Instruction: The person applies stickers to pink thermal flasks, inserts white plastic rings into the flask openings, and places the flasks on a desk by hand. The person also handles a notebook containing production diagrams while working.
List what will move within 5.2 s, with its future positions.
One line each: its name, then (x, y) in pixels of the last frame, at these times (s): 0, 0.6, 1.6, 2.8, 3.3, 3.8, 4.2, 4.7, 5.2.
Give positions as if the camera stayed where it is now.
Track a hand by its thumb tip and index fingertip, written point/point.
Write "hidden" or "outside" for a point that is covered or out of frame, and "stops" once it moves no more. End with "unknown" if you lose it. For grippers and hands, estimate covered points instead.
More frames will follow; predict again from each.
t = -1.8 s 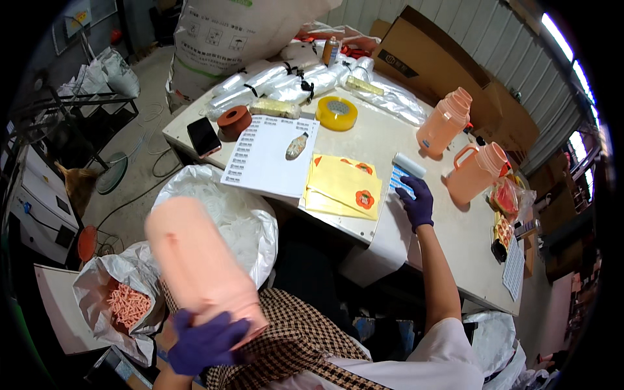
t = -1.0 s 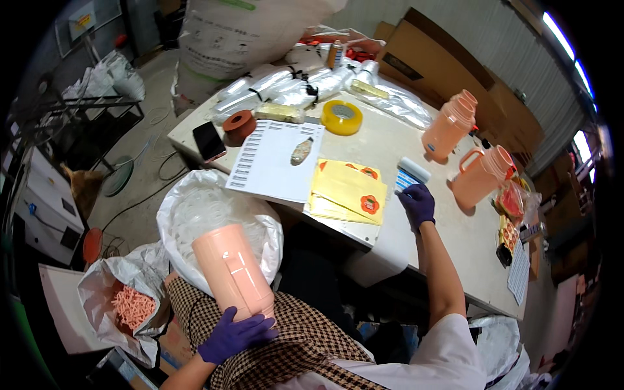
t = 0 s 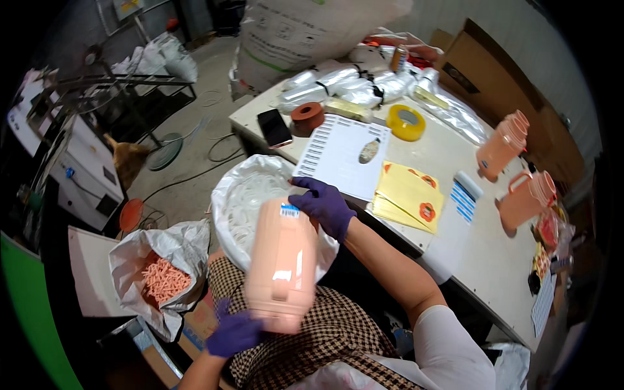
pink thermal flask: (282, 264) (283, 284) (297, 283) (289, 280) (287, 283) (288, 284) (289, 280) (289, 280) (298, 280)
small knife with taped handle: (369, 151) (369, 151) (369, 151) (369, 151) (369, 151) (366, 138) (361, 131) (350, 188) (327, 276)
orange flower sticker: (427, 212) (427, 210) (458, 234) (291, 289) hidden hidden hidden hidden hidden
left hand: (263, 322)/(265, 311) (254, 235)/(262, 230) (396, 204)/(407, 182) (259, 232)/(255, 212) (285, 233)/(278, 235) (275, 242)/(273, 222) (274, 241)/(274, 226) (282, 232)/(285, 222) (284, 230)/(284, 218)
right hand: (291, 204)/(289, 188) (417, 222)/(423, 206) (460, 235)/(459, 230) (297, 277)/(303, 228) (381, 157)/(385, 142) (361, 144)/(359, 134) (349, 134)/(350, 135) (358, 169)/(353, 153) (321, 285)/(311, 272)

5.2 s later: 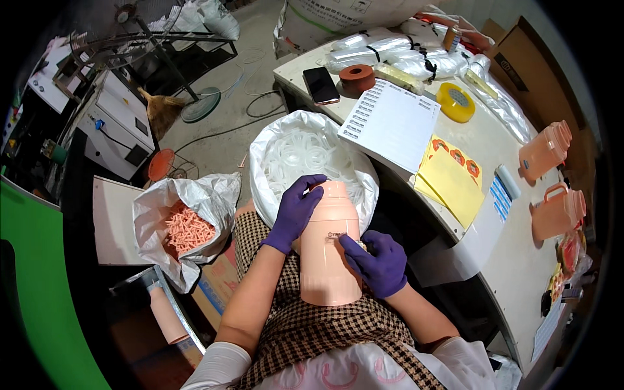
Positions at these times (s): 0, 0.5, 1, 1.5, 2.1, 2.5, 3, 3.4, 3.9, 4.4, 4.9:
pink thermal flask: (330, 246) (328, 246) (328, 250) (370, 266) (557, 259) (567, 209) (560, 206) stops
small knife with taped handle: (360, 246) (360, 245) (383, 180) (398, 127) stops
yellow sticker backing sheet: (450, 186) (450, 186) (450, 186) (450, 186) (450, 186) (450, 186) (450, 186) (433, 216) hidden hidden hidden
left hand: (321, 191)/(322, 179) (313, 192)/(314, 181) (328, 241)/(304, 187) (332, 266)/(313, 230) (340, 254)/(344, 247) (354, 267)/(356, 261) (353, 273)/(357, 265) (343, 275)/(346, 268) (342, 275)/(345, 269) (346, 272)/(347, 267) (351, 273)/(352, 268)
right hand: (352, 254)/(344, 238) (351, 252)/(342, 237) (418, 151)/(417, 126) (398, 239)/(385, 222) (549, 264)/(555, 273) (548, 212)/(559, 221) (456, 217)/(481, 189) (424, 252)/(425, 245) (430, 214)/(421, 215) (398, 272)/(398, 267) (449, 265)/(452, 257)

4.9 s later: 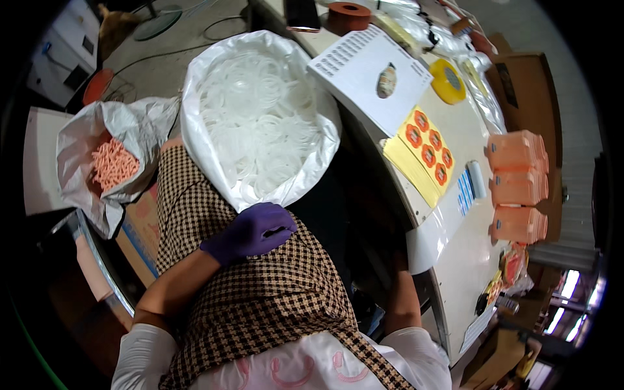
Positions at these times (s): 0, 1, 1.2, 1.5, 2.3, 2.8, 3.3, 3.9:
roll strip of blue labels: (467, 190) (467, 190) (467, 190) (458, 188) (410, 201) (431, 220) (453, 225) (470, 202)
left hand: (291, 235)/(293, 229) (285, 229)/(288, 224) (283, 227)/(286, 220) (278, 224)/(281, 217) (274, 217)/(278, 211) (407, 260)/(429, 253) (410, 246)/(435, 239) (409, 250)/(435, 239)
right hand: (390, 235)/(393, 228) (372, 250)/(378, 246) (402, 255)/(398, 259) (392, 240)/(389, 245) (375, 223)/(377, 224) (368, 237)/(372, 237) (442, 229)/(450, 222) (464, 194)/(470, 189)

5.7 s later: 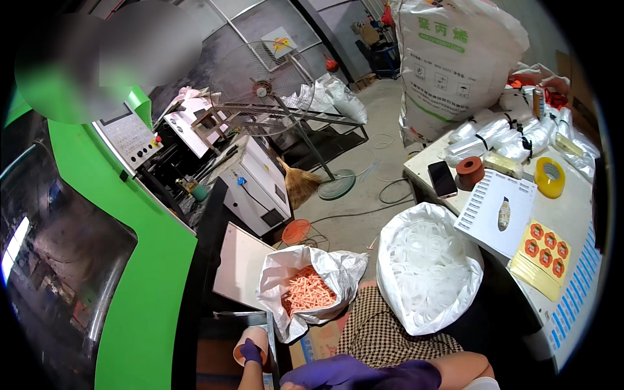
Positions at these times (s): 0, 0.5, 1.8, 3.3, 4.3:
pink thermal flask: (252, 346) (370, 310) (369, 331) (345, 316) (423, 322)
thin pink plastic sprue: hidden (432, 284) (373, 348) (465, 317) hidden
left hand: (237, 349)/(241, 351) (342, 351)/(342, 347) (391, 346)/(371, 315) (334, 319)/(312, 290) (370, 301)/(408, 257)
right hand: outside (399, 326)/(422, 269) (383, 360)/(384, 349) (461, 334)/(456, 328) (442, 328)/(443, 319)

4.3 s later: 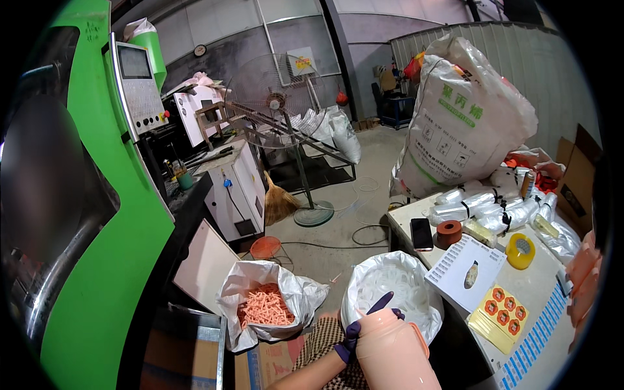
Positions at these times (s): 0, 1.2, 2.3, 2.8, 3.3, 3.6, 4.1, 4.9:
pink thermal flask: (394, 355) (290, 364) (297, 350) (298, 345) (332, 323) (390, 339) stops
white plastic ring: hidden (414, 303) (311, 356) hidden hidden hidden hidden hidden
small blue barcode sticker: hidden hidden hidden hidden hidden (506, 378) (472, 372) (411, 307)
left hand: (352, 326)/(391, 295) (302, 375)/(291, 348) (323, 365)/(317, 337) (333, 366)/(331, 341) (334, 377)/(339, 359) outside outside (359, 386)/outside
right hand: (405, 365)/(407, 358) (409, 306)/(412, 300) (319, 366)/(310, 359) (319, 369)/(315, 367) (402, 388)/(403, 375) (499, 383)/(509, 375) (478, 369)/(481, 366) (413, 300)/(423, 284)

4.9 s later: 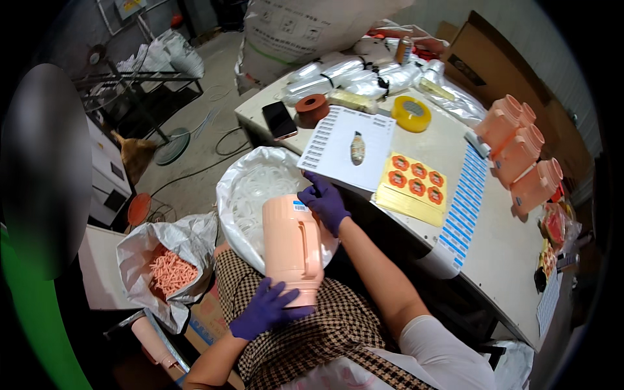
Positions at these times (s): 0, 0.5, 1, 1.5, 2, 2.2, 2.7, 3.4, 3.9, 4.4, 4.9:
pink thermal flask: (293, 251) (247, 259) (298, 273) (300, 272) (309, 271) (308, 271) (308, 270) (294, 282) (298, 279) stops
small knife with taped handle: (357, 148) (357, 148) (357, 148) (357, 148) (357, 148) (357, 148) (357, 148) (357, 148) (373, 133) (364, 123) (347, 201)
small blue barcode sticker: (300, 206) (313, 255) hidden hidden hidden hidden hidden hidden hidden hidden hidden
orange flower sticker: (397, 178) (397, 178) (397, 178) (395, 184) (411, 192) (337, 264) (302, 279) (320, 281) (321, 277) stops
left hand: (296, 312)/(314, 311) (186, 233)/(189, 203) (249, 224)/(279, 217) (255, 221)/(282, 216) (269, 221)/(286, 215) (273, 220)/(287, 214) (279, 219)/(294, 216) (283, 220)/(272, 226) (281, 224)/(276, 226) (281, 226)/(278, 226) (290, 225)/(287, 213)
right hand: (298, 198)/(303, 176) (332, 269)/(330, 247) (397, 179)/(402, 172) (398, 184)/(401, 177) (427, 175)/(420, 174) (357, 246)/(347, 222) (312, 276)/(314, 232) (358, 243)/(358, 226) (363, 135)/(357, 119) (355, 120)/(356, 115) (356, 216)/(346, 198)

